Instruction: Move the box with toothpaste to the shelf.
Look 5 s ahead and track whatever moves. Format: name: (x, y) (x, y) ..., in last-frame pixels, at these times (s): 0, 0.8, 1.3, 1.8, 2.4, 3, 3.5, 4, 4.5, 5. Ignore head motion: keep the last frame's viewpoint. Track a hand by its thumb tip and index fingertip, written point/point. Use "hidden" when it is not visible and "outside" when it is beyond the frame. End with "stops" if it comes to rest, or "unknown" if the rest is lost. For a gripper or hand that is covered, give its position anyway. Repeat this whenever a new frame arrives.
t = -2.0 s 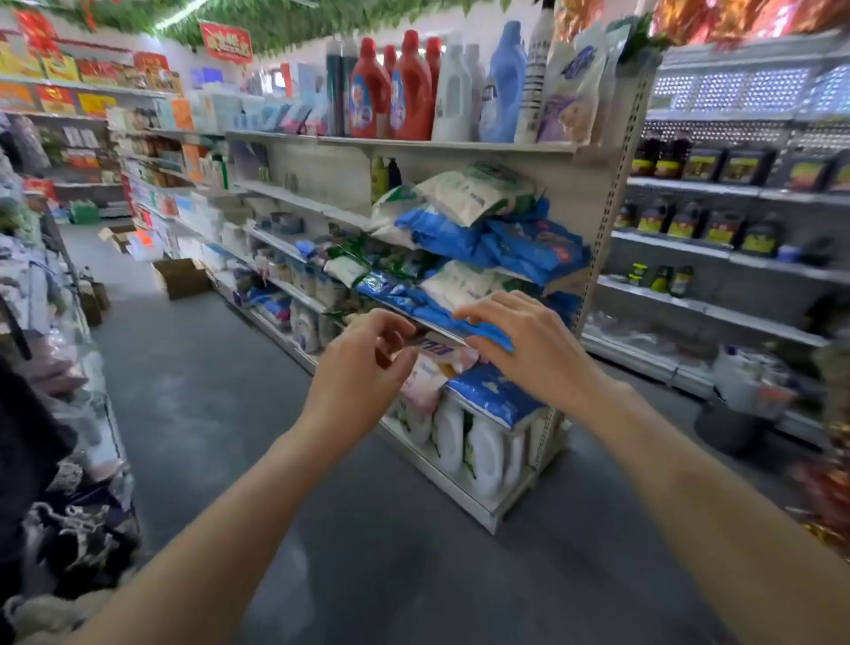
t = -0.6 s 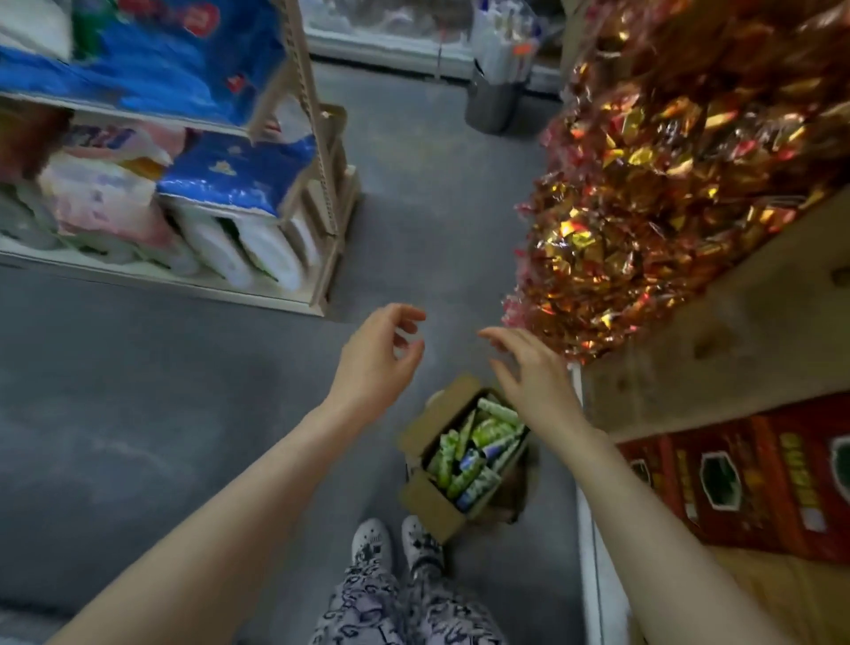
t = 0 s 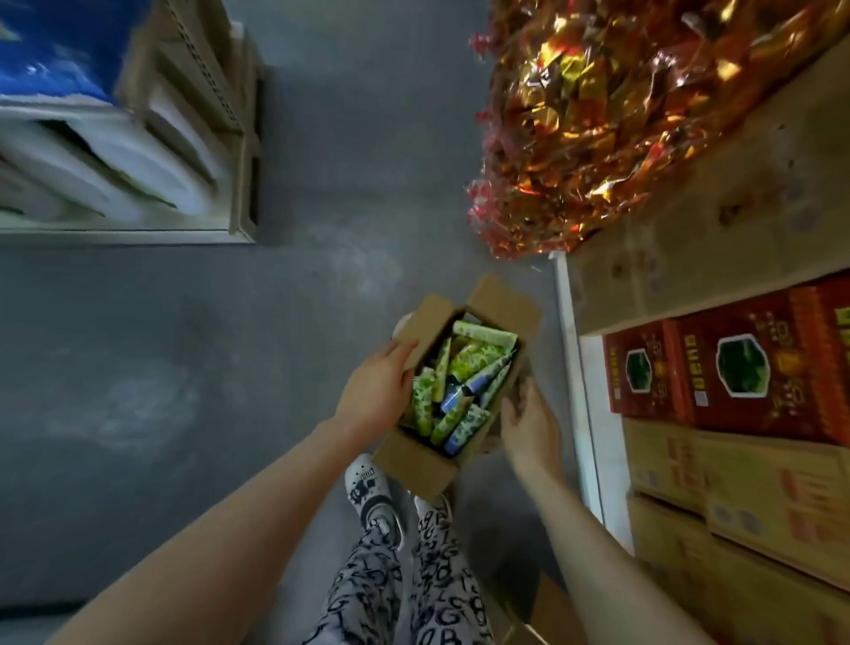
open cardboard box of tubes: (458, 386) (459, 381) (421, 382) (207, 375) outside hidden hidden hidden hidden hidden
left hand: (409, 366)/(415, 336) (405, 380)/(421, 340) (362, 405)/(367, 350) (142, 432)/(127, 347) outside unknown
right hand: (505, 398)/(523, 377) (496, 409)/(512, 368) (481, 382)/(463, 344) (321, 324)/(288, 304) outside outside unknown

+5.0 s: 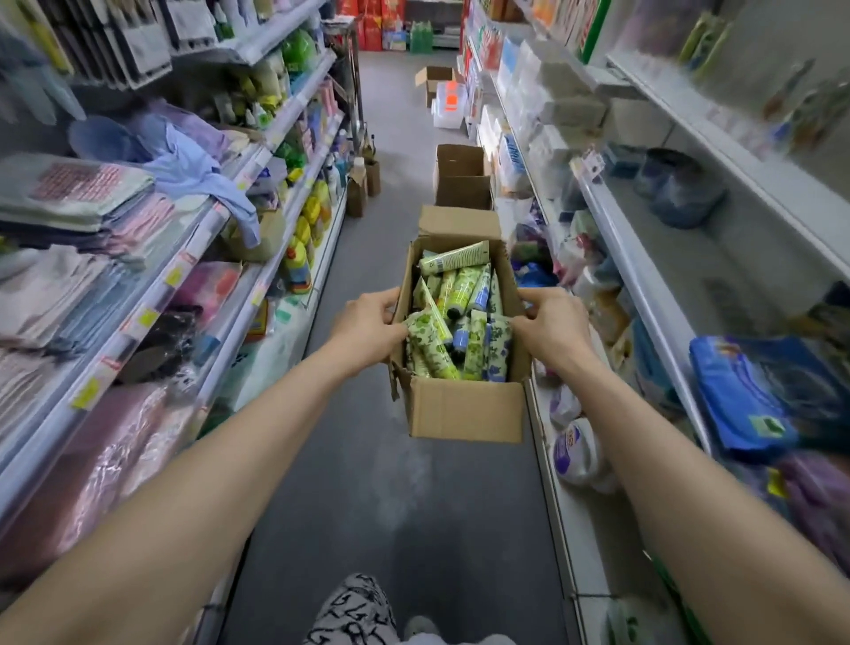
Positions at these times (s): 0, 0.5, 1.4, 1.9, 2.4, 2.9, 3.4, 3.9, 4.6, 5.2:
open cardboard box of tubes: (460, 323) (464, 209) (514, 126) (531, 123) (544, 132) (573, 133) (653, 106) (785, 80) outside outside
left hand: (406, 330)/(431, 300) (424, 209)/(438, 200) (491, 118)/(501, 116) (513, 110)/(525, 114) (535, 113)/(549, 114) (578, 104)/(587, 107) (654, 77)/(679, 75) (758, 53)/(814, 43) outside outside
right hand: (517, 321)/(510, 313) (506, 209)/(493, 207) (544, 126)/(538, 120) (551, 129)/(551, 127) (561, 135)/(576, 135) (595, 130)/(617, 131) (690, 87)/(717, 79) outside outside outside

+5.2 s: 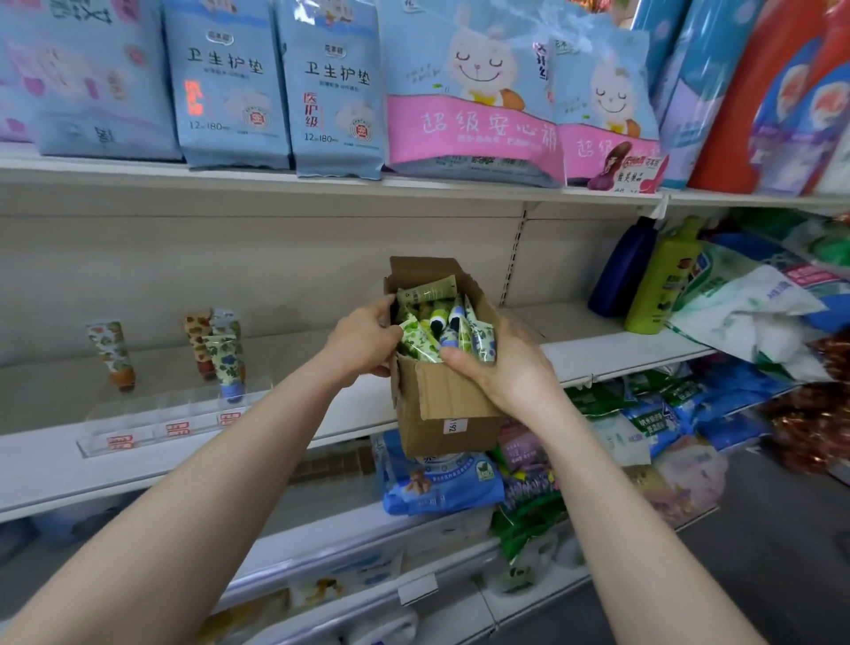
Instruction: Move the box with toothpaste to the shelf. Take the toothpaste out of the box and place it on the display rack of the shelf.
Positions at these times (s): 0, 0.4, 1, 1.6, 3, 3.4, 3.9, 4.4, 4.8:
open cardboard box of tubes: (442, 356) (449, 349) (436, 347) (432, 330) (425, 309) (409, 311) (414, 312) (430, 318) (430, 318)
left hand: (394, 326)/(397, 292) (382, 340)/(398, 302) (376, 332)/(398, 316) (412, 302)/(410, 305) (424, 335)/(417, 313) (455, 348)/(404, 311) (406, 376)/(374, 339) (372, 374)/(358, 337) (345, 379)/(349, 360)
right hand: (433, 345)/(494, 321) (413, 373)/(488, 324) (405, 359)/(463, 324) (442, 330)/(472, 305) (455, 349)/(468, 327) (467, 370)/(476, 339) (430, 360)/(426, 320) (399, 374)/(384, 353) (381, 390)/(380, 353)

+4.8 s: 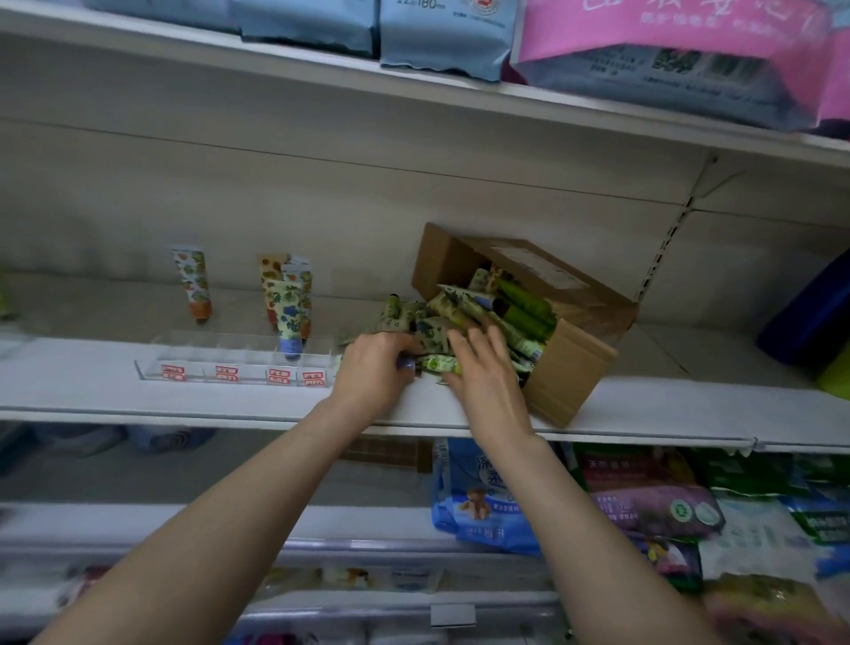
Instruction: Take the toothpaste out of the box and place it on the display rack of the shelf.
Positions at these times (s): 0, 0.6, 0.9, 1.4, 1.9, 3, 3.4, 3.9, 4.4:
blue floral tube: (406, 363) (435, 373) (461, 379) (446, 376) (469, 377) (355, 354) (84, 333) outside outside
green floral tube: (438, 363) (476, 368) (502, 363) (482, 370) (500, 362) (413, 354) (210, 332) outside outside
left hand: (411, 362)/(421, 341) (443, 377)/(455, 360) (460, 382)/(478, 360) (444, 385)/(455, 364) (468, 386)/(479, 363) (328, 372)/(345, 359) (107, 344)/(105, 370) outside outside
right hand: (451, 386)/(459, 342) (482, 382)/(479, 357) (511, 374)/(506, 348) (481, 386)/(478, 359) (507, 377)/(514, 349) (418, 331)/(390, 343) (188, 332)/(204, 311) outside outside

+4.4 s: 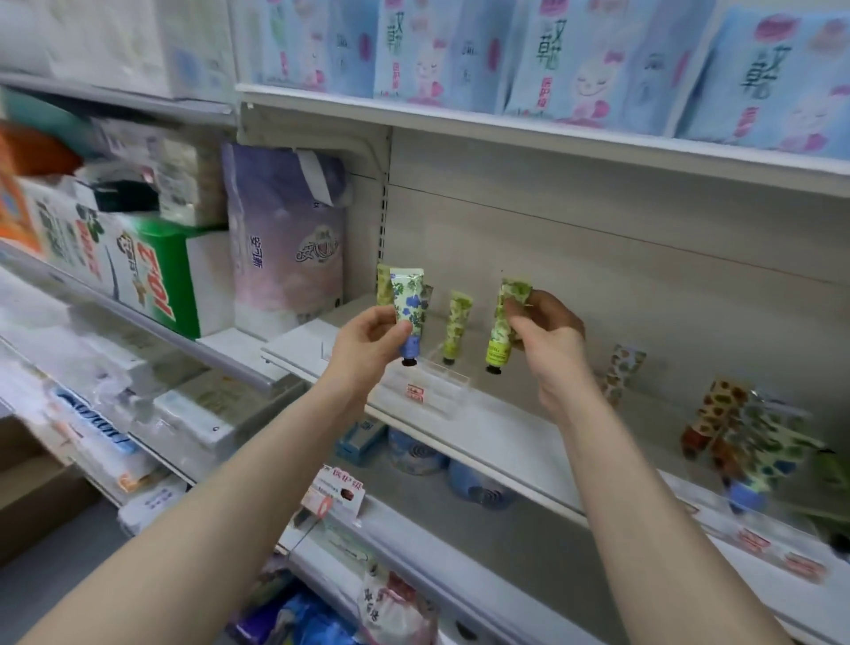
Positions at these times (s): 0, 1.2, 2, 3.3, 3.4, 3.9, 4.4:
blue floral tube: (409, 314) (421, 309) (425, 296) (436, 318) stops
green floral tube: (505, 324) (482, 332) stops
left hand: (407, 324)/(408, 316) (412, 317)/(408, 306) (397, 294)/(407, 280) (412, 282)/(416, 282) (411, 282)/(415, 281) (414, 279)/(419, 278) (432, 275)/(443, 275)
right hand: (506, 302)/(507, 298) (478, 316)/(487, 303) (434, 258)/(435, 263) (441, 284)/(442, 290) (444, 283)/(442, 289) (442, 278)/(440, 280) (468, 277)/(463, 276)

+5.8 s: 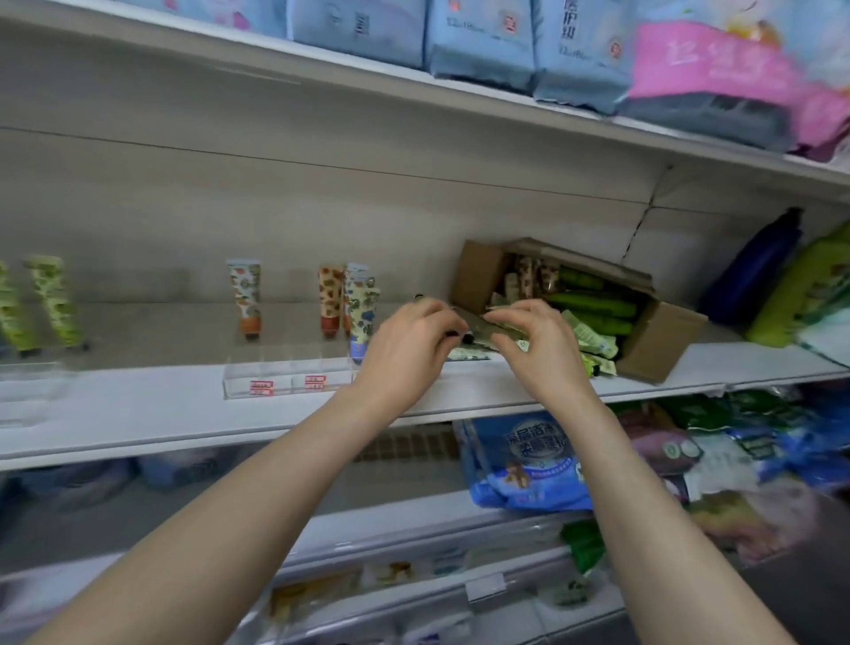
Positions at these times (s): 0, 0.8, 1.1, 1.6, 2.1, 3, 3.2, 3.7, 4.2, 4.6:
blue floral tube: (465, 354) (477, 353) (473, 344) (474, 314) (463, 342) (50, 385) outside outside outside outside
blue floral tube: (485, 346) (514, 345) (508, 339) (519, 325) (539, 329) (142, 370) outside outside outside outside
left hand: (454, 336)/(462, 326) (450, 343)/(462, 338) (453, 347)/(461, 338) (473, 319)/(464, 331) (466, 328)/(461, 331) (48, 364)/(50, 366) outside outside outside outside
right hand: (494, 335)/(485, 317) (518, 349)/(512, 332) (507, 342)/(500, 324) (516, 325)/(507, 332) (500, 318)/(491, 306) (151, 328)/(133, 322) (30, 331)/(12, 326) outside outside outside

